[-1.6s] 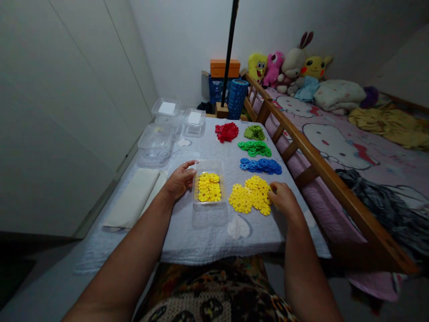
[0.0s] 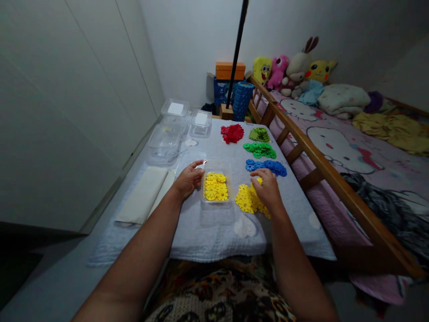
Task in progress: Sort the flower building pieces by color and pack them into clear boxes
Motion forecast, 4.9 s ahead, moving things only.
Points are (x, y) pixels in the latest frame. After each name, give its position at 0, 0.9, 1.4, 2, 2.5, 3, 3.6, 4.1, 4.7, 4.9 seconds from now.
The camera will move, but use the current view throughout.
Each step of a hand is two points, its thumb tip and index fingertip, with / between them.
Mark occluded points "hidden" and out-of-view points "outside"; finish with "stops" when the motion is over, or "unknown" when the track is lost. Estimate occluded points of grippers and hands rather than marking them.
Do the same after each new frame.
yellow flower piece: hidden (263, 202) (255, 194) (221, 190) hidden hidden hidden hidden hidden hidden
yellow flower piece: hidden hidden hidden hidden hidden hidden (240, 196) (240, 190) (212, 178) hidden
right hand: (252, 178)/(249, 177) (260, 205)/(259, 197) (258, 193)/(258, 193) (225, 188)/(221, 190) (249, 180)/(244, 181) (237, 203)/(234, 194) (241, 200)/(240, 191) (245, 188)/(241, 189) (216, 175)/(213, 177) (219, 172)/(214, 170)

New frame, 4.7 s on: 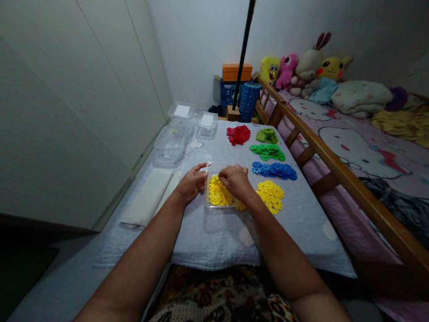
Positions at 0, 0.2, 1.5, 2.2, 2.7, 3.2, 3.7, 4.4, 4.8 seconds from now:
yellow flower piece: hidden hidden hidden hidden (243, 197) (243, 190) (225, 183) hidden hidden
right hand: (221, 178)/(217, 180) (224, 175)/(219, 173) (249, 179)/(246, 179) (232, 173)/(229, 173) (245, 202)/(242, 191) (248, 192)/(244, 187) (231, 182)/(229, 183) (245, 178)/(242, 177) (242, 190)/(242, 188)

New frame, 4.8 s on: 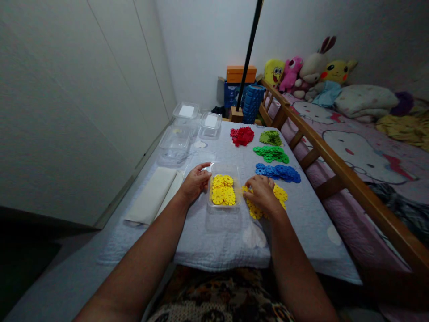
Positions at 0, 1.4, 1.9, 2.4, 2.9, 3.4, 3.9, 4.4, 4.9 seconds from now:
yellow flower piece: hidden hidden hidden (250, 193) (250, 189) (224, 180) hidden hidden hidden
right hand: (246, 192)/(245, 189) (253, 187)/(248, 184) (254, 199)/(251, 194) (253, 192)/(251, 191) (254, 186)/(255, 189) (226, 174)/(223, 178) (250, 175)/(246, 174) (250, 193)/(247, 188) (251, 187)/(250, 189)

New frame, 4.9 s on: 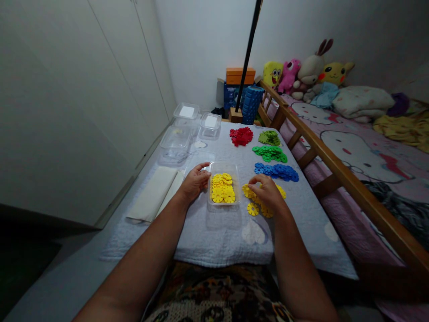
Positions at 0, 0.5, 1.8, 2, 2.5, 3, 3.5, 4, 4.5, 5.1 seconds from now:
yellow flower piece: (246, 189) (229, 181) hidden hidden hidden hidden hidden hidden hidden hidden
yellow flower piece: hidden hidden (248, 191) (248, 190) (231, 180) hidden hidden hidden hidden hidden
yellow flower piece: hidden hidden hidden hidden hidden hidden (252, 191) (249, 185) (228, 184) hidden
right hand: (250, 186)/(249, 187) (236, 181)/(233, 181) (251, 191)/(248, 188) (251, 188)/(250, 188) (239, 178)/(235, 180) (240, 180)/(236, 181) (254, 190)/(253, 187) (253, 183)/(252, 184) (231, 180)/(228, 182) (246, 179)/(241, 178)

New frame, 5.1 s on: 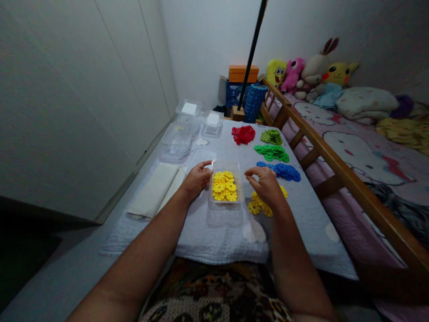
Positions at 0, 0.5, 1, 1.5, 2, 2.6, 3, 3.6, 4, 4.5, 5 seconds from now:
yellow flower piece: hidden (257, 195) (257, 195) (256, 191) (230, 175) (226, 176) hidden hidden hidden hidden hidden
yellow flower piece: hidden hidden hidden hidden hidden hidden hidden (257, 194) (257, 190) (230, 179) hidden
right hand: (248, 177)/(243, 176) (258, 194)/(256, 192) (260, 197)/(257, 193) (257, 187)/(257, 188) (237, 174)/(236, 176) (227, 172)/(225, 175) (258, 178)/(255, 178) (262, 193)/(258, 191) (260, 186)/(259, 188) (233, 177)/(230, 180) (237, 178)/(232, 178)

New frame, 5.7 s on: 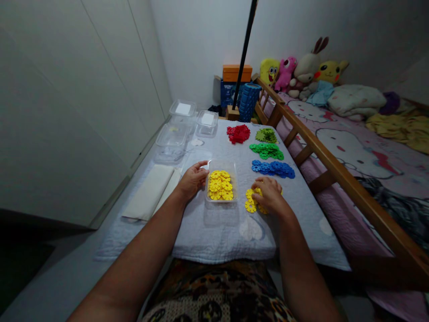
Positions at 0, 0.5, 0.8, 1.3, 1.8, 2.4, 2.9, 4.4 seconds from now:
yellow flower piece: (251, 193) (249, 191) (248, 189) (248, 189) (235, 173) hidden hidden hidden
right hand: (254, 194)/(251, 191) (250, 191)/(251, 191) (252, 191)/(251, 191) (253, 191)/(253, 190) (241, 173)/(240, 174) (239, 171)/(234, 169) (250, 196)/(248, 192) (245, 178)/(241, 177)

